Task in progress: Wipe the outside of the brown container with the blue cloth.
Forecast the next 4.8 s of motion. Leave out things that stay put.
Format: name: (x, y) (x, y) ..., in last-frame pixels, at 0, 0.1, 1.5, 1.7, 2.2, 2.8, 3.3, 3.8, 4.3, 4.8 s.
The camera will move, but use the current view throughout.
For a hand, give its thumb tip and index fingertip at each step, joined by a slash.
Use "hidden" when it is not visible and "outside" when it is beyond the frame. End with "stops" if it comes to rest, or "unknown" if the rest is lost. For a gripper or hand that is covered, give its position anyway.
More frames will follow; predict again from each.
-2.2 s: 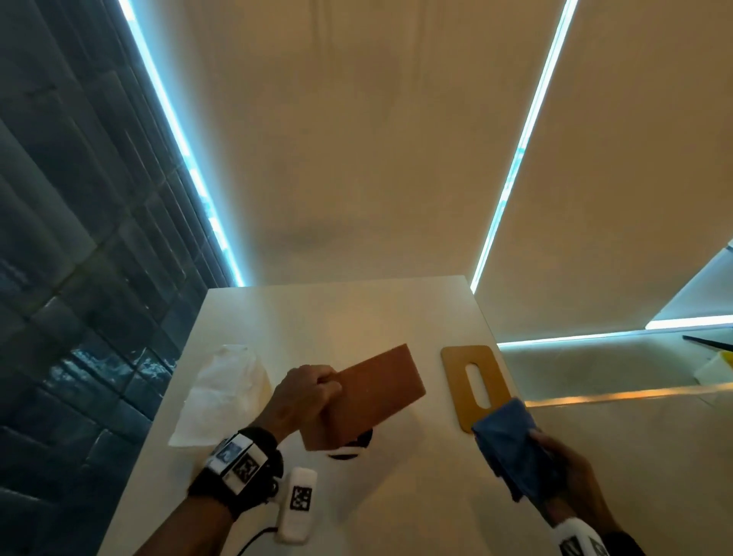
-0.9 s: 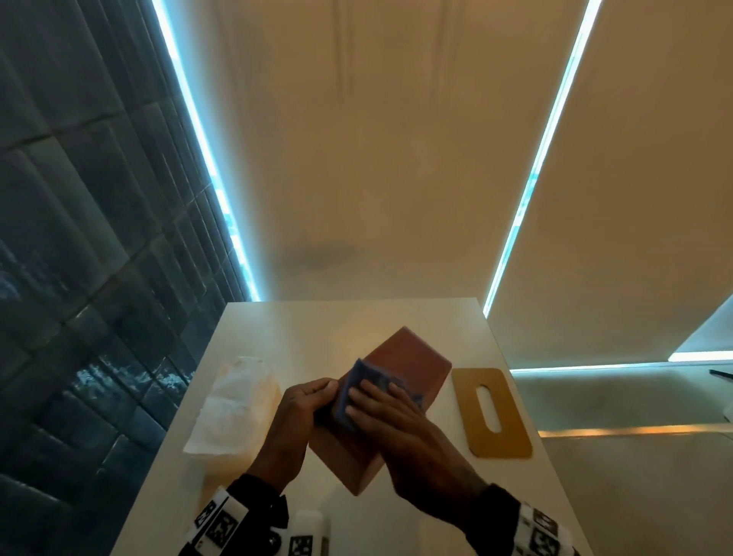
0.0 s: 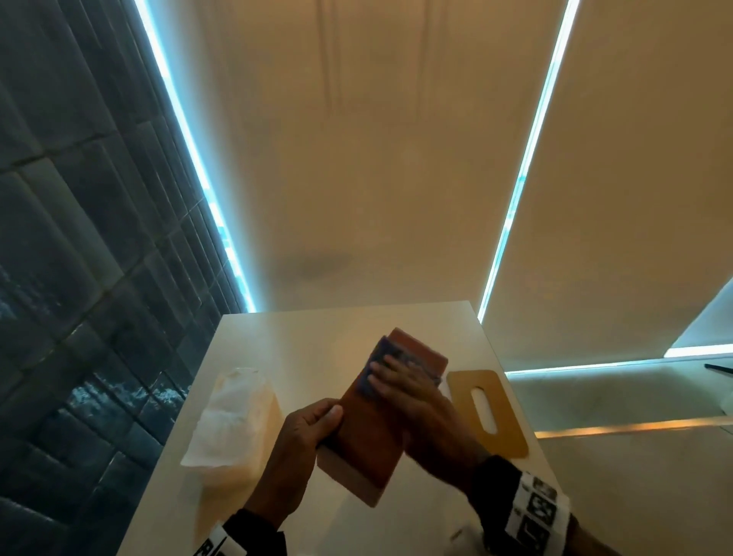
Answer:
brown container: (380, 418) (379, 401) (372, 422) (371, 402) (387, 431) (365, 455) (370, 412) (356, 424) (359, 440) (355, 434)
blue cloth: (393, 365) (362, 419) (410, 344) (362, 412) (450, 354) (443, 399) (398, 351) (387, 367) (377, 360) (377, 348)
left hand: (342, 405)/(360, 412) (332, 404)/(354, 407) (334, 409)/(355, 415) (322, 408)/(346, 406) (356, 466)/(358, 437) (359, 474)/(375, 447) (370, 471)/(372, 457) (357, 471)/(367, 427) (353, 469)/(357, 444) (372, 453)/(368, 417)
right hand: (387, 410)/(372, 370) (365, 476)/(334, 439) (403, 376)/(387, 343) (361, 469)/(335, 433) (466, 359)/(448, 332) (464, 396)/(449, 369) (402, 380)/(388, 342) (409, 403)/(381, 376) (403, 389)/(379, 348) (374, 401)/(350, 360)

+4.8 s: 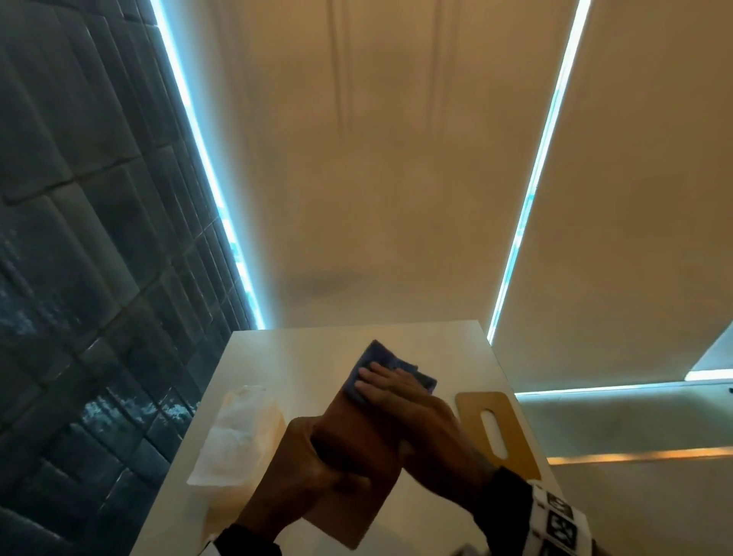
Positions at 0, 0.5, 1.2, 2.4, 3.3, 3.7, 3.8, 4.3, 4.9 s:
brown container: (361, 456) (353, 461) (370, 455) (363, 427) (365, 447) (373, 456) (365, 457) (369, 450) (377, 466)
blue cloth: (384, 369) (381, 380) (413, 391) (354, 412) (373, 382) (408, 374) (387, 383) (403, 362) (426, 382)
left hand: (377, 477)/(373, 440) (376, 523)/(368, 473) (368, 480)/(374, 431) (343, 473)/(356, 446) (380, 492)/(377, 456) (362, 505)/(355, 466) (375, 485)/(370, 449) (367, 440)/(359, 454) (374, 500)/(380, 446)
right hand: (379, 424)/(356, 381) (378, 431)/(355, 395) (424, 397)/(409, 374) (365, 450)/(343, 419) (384, 413)/(364, 386) (419, 391)/(403, 372) (396, 410)/(377, 389) (416, 377)/(399, 360) (448, 375)/(428, 358)

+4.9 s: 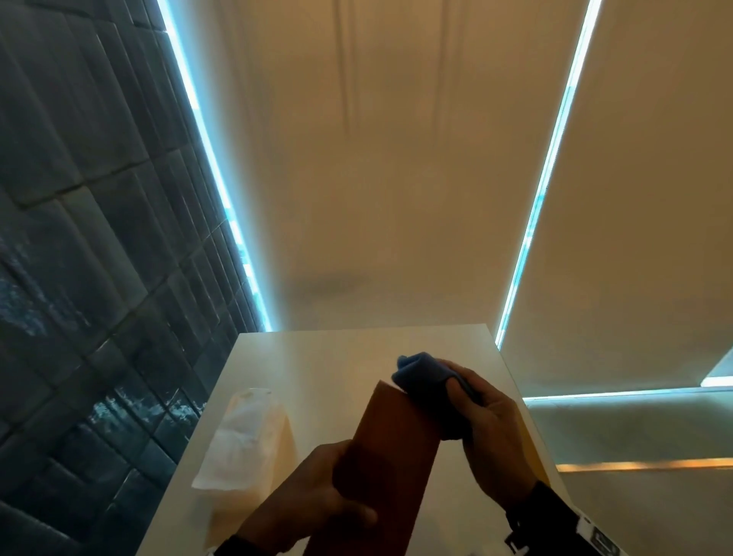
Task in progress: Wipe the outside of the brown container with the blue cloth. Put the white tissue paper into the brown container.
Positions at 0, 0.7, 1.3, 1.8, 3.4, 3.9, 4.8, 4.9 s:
brown container: (380, 476) (373, 454) (341, 463) (346, 469) (327, 503) (348, 443) (377, 424) (377, 420)
blue cloth: (431, 390) (399, 355) (358, 368) (368, 372) (388, 465) hidden hidden hidden
left hand: (377, 510)/(384, 454) (373, 463)/(366, 439) (340, 451)/(341, 432) (350, 444)/(348, 427) (332, 478)/(344, 460) (369, 456)/(371, 426) (344, 423)/(333, 401) (325, 431)/(319, 416)
right hand: (453, 383)/(433, 365) (408, 373)/(391, 351) (382, 400)/(360, 375) (391, 396)/(370, 376) (398, 519)/(360, 494) unknown

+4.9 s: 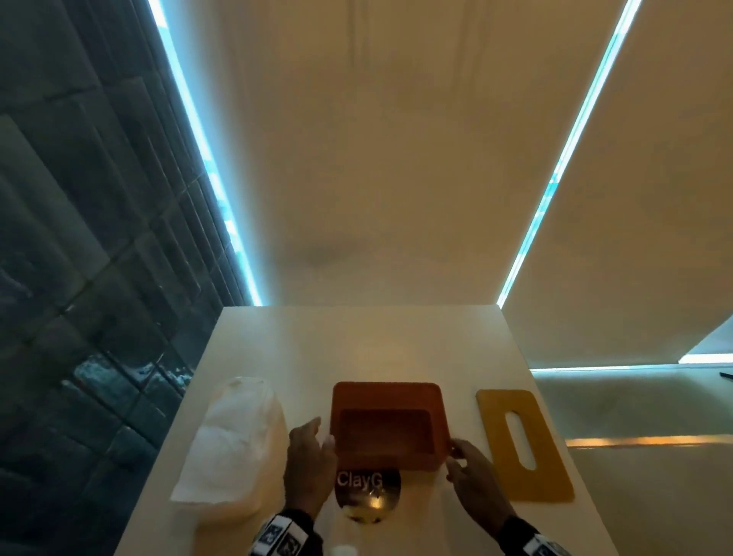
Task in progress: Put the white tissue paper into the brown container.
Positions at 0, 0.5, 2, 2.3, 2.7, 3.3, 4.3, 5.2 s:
stack of white tissues: (227, 441) (227, 441) (224, 430) (226, 430) (230, 431) (232, 422) (372, 394) (394, 407)
left hand: (330, 433)/(322, 414) (296, 427)/(295, 409) (229, 447)/(200, 429) (216, 418)/(204, 436) (219, 427)/(222, 440) (226, 417)/(241, 425) (340, 372)/(324, 341) (349, 401)/(357, 374)
right hand: (447, 455)/(443, 441) (446, 431)/(450, 407) (228, 438)/(237, 439) (240, 429)/(240, 427) (245, 427)/(248, 432) (224, 421)/(228, 429) (408, 375)/(415, 375) (436, 410)/(433, 371)

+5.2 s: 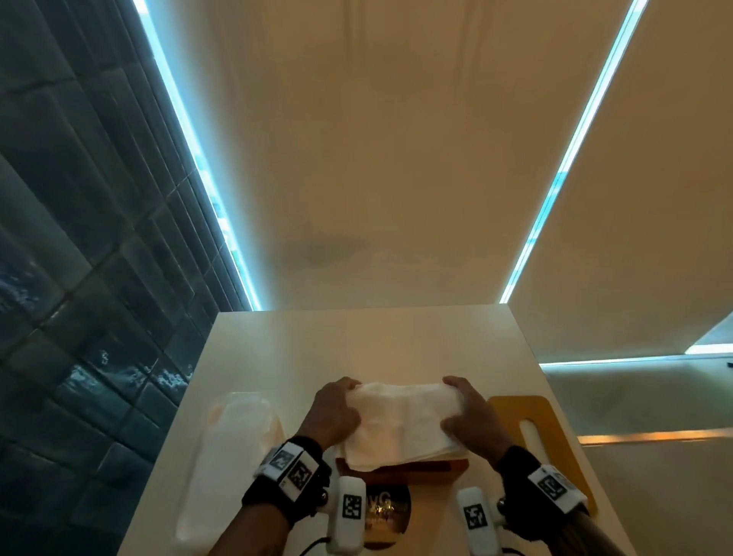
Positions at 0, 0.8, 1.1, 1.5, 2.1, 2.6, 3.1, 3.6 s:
stack of white tissues: (402, 424) (397, 440) stops
left hand: (353, 418)/(361, 387) (360, 435)/(366, 412) (363, 434)/(364, 408) (376, 437)/(372, 436) (369, 427)/(366, 405) (209, 492)/(195, 483) (228, 476)/(205, 479) (231, 467)/(210, 474)
right hand: (447, 426)/(443, 383) (428, 447)/(423, 408) (419, 445)/(424, 439) (412, 443)/(427, 414) (421, 439)/(423, 427) (255, 507)/(240, 503) (259, 503)/(245, 504) (255, 496)/(261, 485)

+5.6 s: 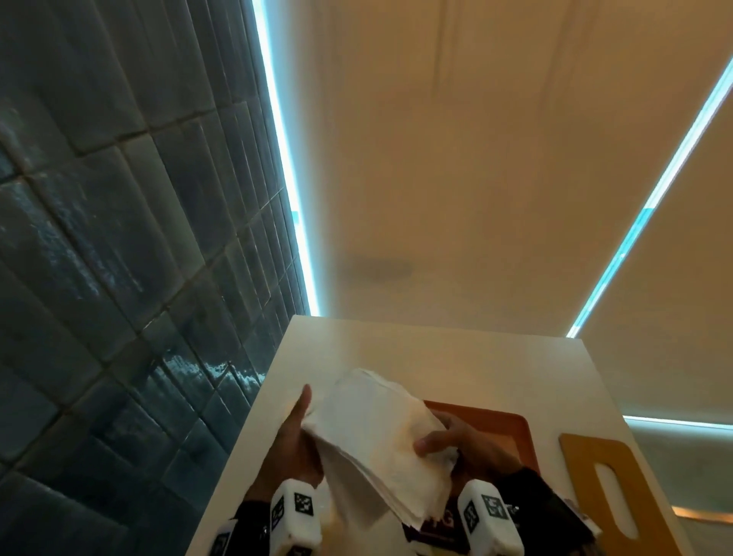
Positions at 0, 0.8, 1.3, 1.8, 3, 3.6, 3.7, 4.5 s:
stack of white tissues: (378, 445) (446, 412) (446, 403) (447, 394) (475, 447) (470, 451) stops
left hand: (314, 387)/(350, 403) (411, 396)/(430, 398) (439, 439)/(435, 398) (429, 392)/(443, 389) (431, 444)/(444, 411) (442, 466)/(432, 431) (446, 465)/(427, 433) (307, 466)/(287, 459)
right hand: (412, 448)/(397, 424) (487, 417)/(481, 412) (482, 404)/(467, 400) (486, 390)/(481, 379) (510, 451)/(501, 420) (494, 468)/(502, 458) (493, 470)/(501, 455) (336, 484)/(323, 486)

